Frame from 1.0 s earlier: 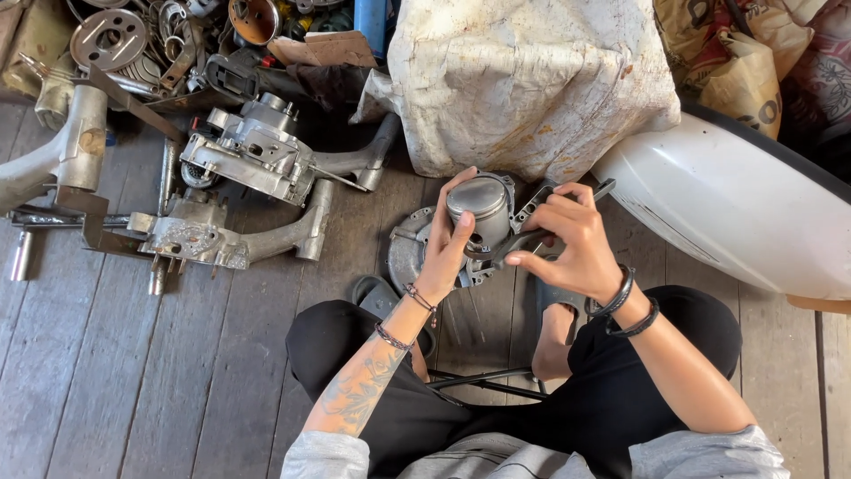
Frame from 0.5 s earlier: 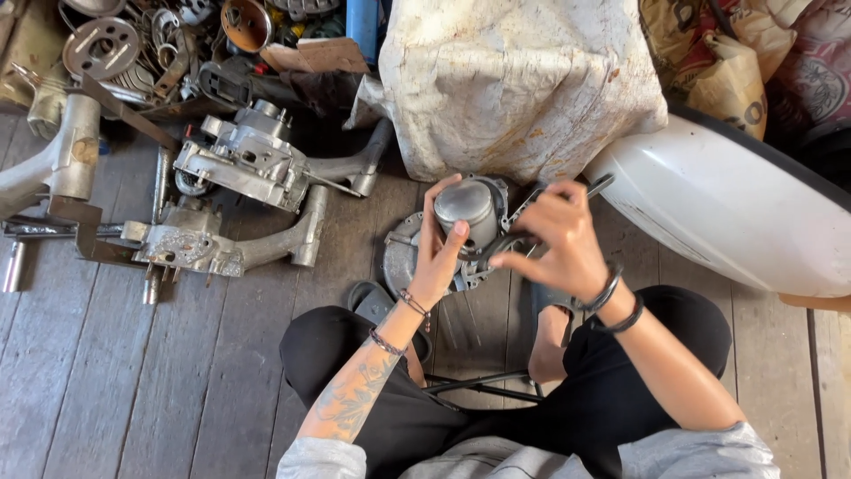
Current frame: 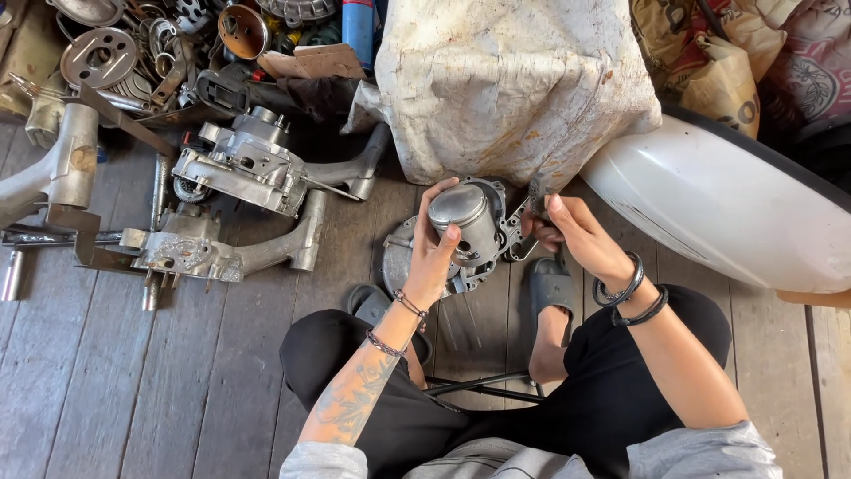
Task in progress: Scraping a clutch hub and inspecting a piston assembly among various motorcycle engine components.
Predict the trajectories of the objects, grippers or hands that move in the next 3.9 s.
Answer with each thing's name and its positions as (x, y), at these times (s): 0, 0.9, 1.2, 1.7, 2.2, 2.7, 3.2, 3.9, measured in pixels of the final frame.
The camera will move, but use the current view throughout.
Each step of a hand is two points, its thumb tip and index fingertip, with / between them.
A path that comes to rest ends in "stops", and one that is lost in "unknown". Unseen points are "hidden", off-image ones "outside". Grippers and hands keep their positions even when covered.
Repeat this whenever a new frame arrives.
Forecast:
dark long-handled wire brush: (539, 209) (512, 255) (515, 245) (516, 244) (514, 243) (519, 240) (523, 229) (532, 222)
left hand: (458, 226)/(454, 181) (464, 245)/(454, 192) (426, 209)/(443, 188) (425, 212)/(442, 189) (424, 215)/(441, 186) (434, 219)/(444, 191) (468, 214)/(463, 196) (461, 212)/(475, 202)
right hand: (550, 194)/(526, 234) (493, 248)/(496, 252) (498, 231)/(499, 236) (500, 231)/(503, 236) (498, 235)/(500, 237) (502, 228)/(503, 231) (491, 251)/(509, 226) (504, 241)/(520, 219)

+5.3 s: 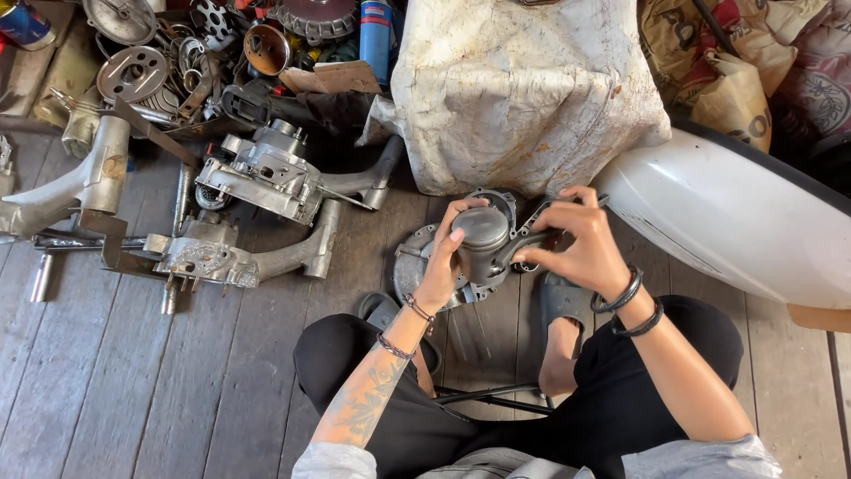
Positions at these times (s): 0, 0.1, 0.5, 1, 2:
left hand: (461, 227)/(485, 209) (470, 225)/(481, 201) (491, 240)/(487, 201) stops
right hand: (514, 259)/(533, 235) (515, 253)/(535, 230) (518, 243)/(541, 228) (521, 244)/(548, 227) (517, 253)/(546, 236)

